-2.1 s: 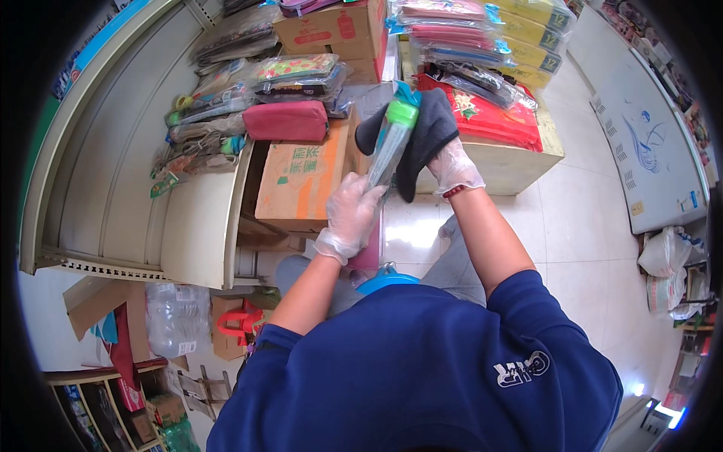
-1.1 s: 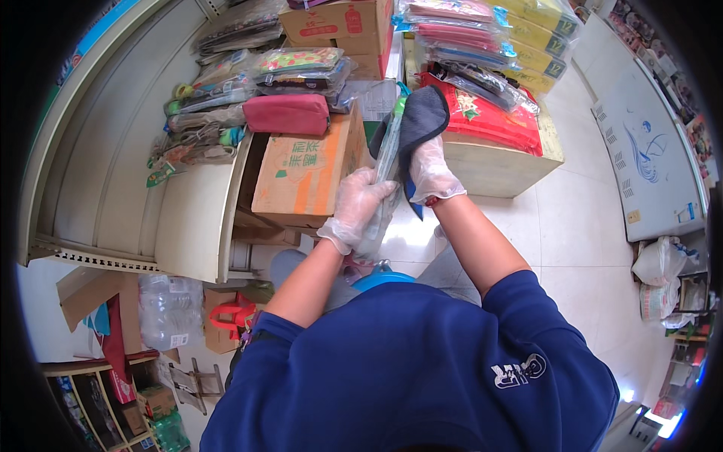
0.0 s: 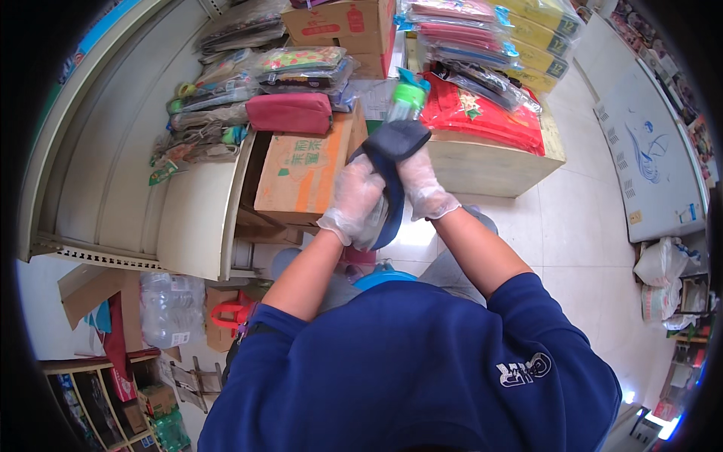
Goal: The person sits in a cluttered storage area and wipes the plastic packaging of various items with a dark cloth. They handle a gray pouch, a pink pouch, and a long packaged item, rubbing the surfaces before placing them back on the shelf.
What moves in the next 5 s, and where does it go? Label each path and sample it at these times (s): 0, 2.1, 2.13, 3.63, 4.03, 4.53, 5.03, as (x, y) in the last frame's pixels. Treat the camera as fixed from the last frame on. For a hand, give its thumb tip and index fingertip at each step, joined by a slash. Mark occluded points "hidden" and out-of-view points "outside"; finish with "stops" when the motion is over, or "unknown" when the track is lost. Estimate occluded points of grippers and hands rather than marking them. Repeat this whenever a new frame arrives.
long plastic-wrapped roll with green end: (384, 181) (387, 125) (386, 126) (429, 120) (408, 119) (409, 116) (413, 152)
dark gray and blue cloth: (392, 149) (410, 146) (411, 146) (423, 146) (427, 147) (415, 149) (430, 121)
left hand: (385, 172)/(385, 163) (369, 131)/(400, 81) (364, 139)/(387, 91) (414, 172)/(374, 122) (410, 176)/(377, 135) (408, 196)/(383, 137) (405, 220)/(390, 161)
right hand: (382, 132)/(379, 131) (403, 152)/(403, 136) (403, 152)/(402, 136) (449, 110)/(429, 107) (422, 136)/(413, 131) (400, 143)/(402, 133) (427, 109)/(424, 109)

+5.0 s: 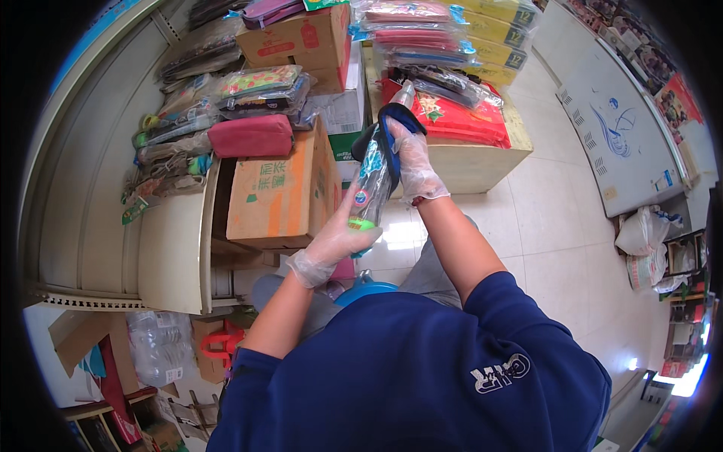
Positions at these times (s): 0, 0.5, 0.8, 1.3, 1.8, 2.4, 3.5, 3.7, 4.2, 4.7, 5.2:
long plastic-wrapped roll with green end: (378, 164) (377, 175) (380, 183) (347, 155) (382, 174) (357, 186) (355, 180) (325, 168) (323, 151) (327, 139) (353, 151)
dark gray and blue cloth: (393, 130) (392, 127) (413, 125) (449, 124) (409, 123) (419, 151) (437, 120) (473, 112) (429, 173) (384, 200) (376, 196)
left hand: (378, 233)/(357, 175) (361, 250)/(368, 204) (342, 265)/(360, 217) (344, 238)/(320, 181) (342, 247)/(351, 197) (309, 250)/(320, 208) (302, 255)/(309, 208) (296, 248)/(288, 202) (307, 231)/(288, 182) (342, 205)/(293, 162) (367, 221)/(331, 169)
right hand: (389, 118)/(386, 118) (403, 104)/(396, 110) (425, 99)/(418, 106) (496, 108)/(456, 92) (419, 99)/(418, 95) (457, 96)/(433, 104) (474, 74)/(454, 76) (490, 106)/(481, 98) (428, 136)/(415, 127) (377, 196)/(373, 183) (355, 193)/(356, 174)

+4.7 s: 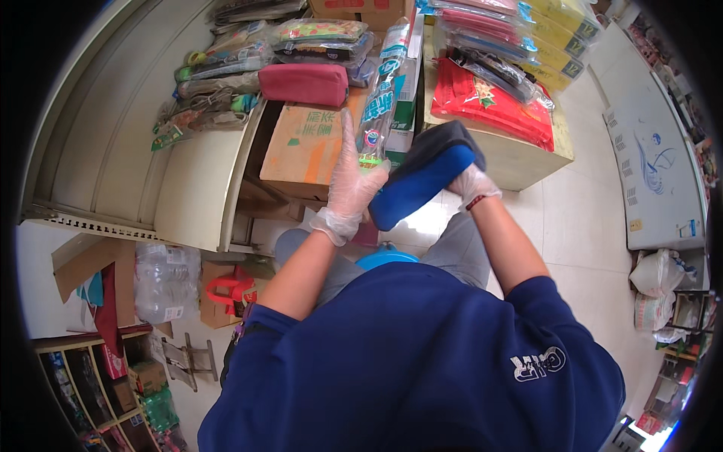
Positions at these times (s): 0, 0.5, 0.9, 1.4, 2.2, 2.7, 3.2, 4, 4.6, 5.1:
long plastic-wrapped roll with green end: (384, 96) (408, 113) (417, 130) (410, 137) (419, 147) (414, 163) (416, 158) (410, 141) (424, 157) (426, 156)
dark gray and blue cloth: (427, 169) (420, 164) (449, 128) (440, 135) (473, 114) (481, 89) (473, 99) (432, 146) (476, 131) (480, 131)
left hand: (388, 164)/(345, 113) (410, 183)/(382, 127) (412, 201)/(393, 141) (401, 212)/(404, 166) (362, 222)/(397, 213) (353, 229)/(393, 201) (376, 234)/(388, 184) (393, 208)/(390, 154) (394, 223)/(405, 168) (387, 215)/(404, 165)
right hand: (420, 164)/(419, 151) (400, 157)/(404, 139) (423, 120)/(430, 107) (413, 138)/(422, 122) (444, 97)/(458, 90) (458, 88)/(449, 73) (456, 91)/(464, 88) (417, 148)/(421, 146) (455, 129)/(458, 128) (463, 130)/(467, 128)

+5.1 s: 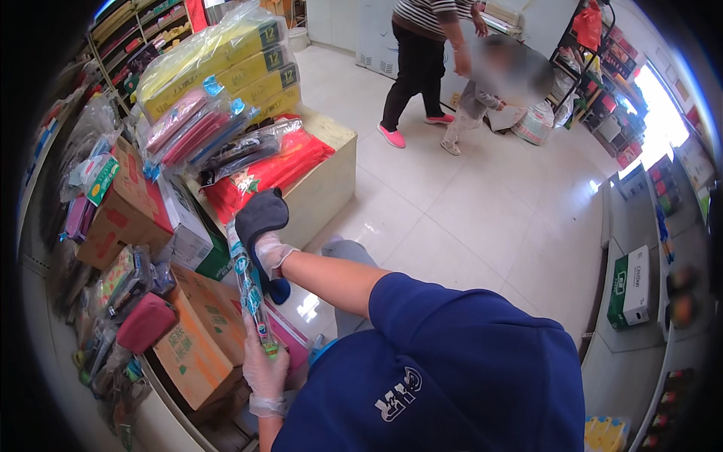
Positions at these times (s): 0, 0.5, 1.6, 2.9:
long plastic-wrapped roll with green end: (250, 288) (223, 293) (210, 302) (202, 303)
dark gray and blue cloth: (262, 223) (270, 218) (263, 231) (373, 197)
left hand: (276, 350)/(245, 312) (260, 354)/(220, 326) (253, 359)/(209, 332) (217, 368)/(189, 331)
right hand: (253, 238)/(253, 232) (265, 231)/(264, 225) (243, 231)/(247, 231) (368, 204)/(372, 189)

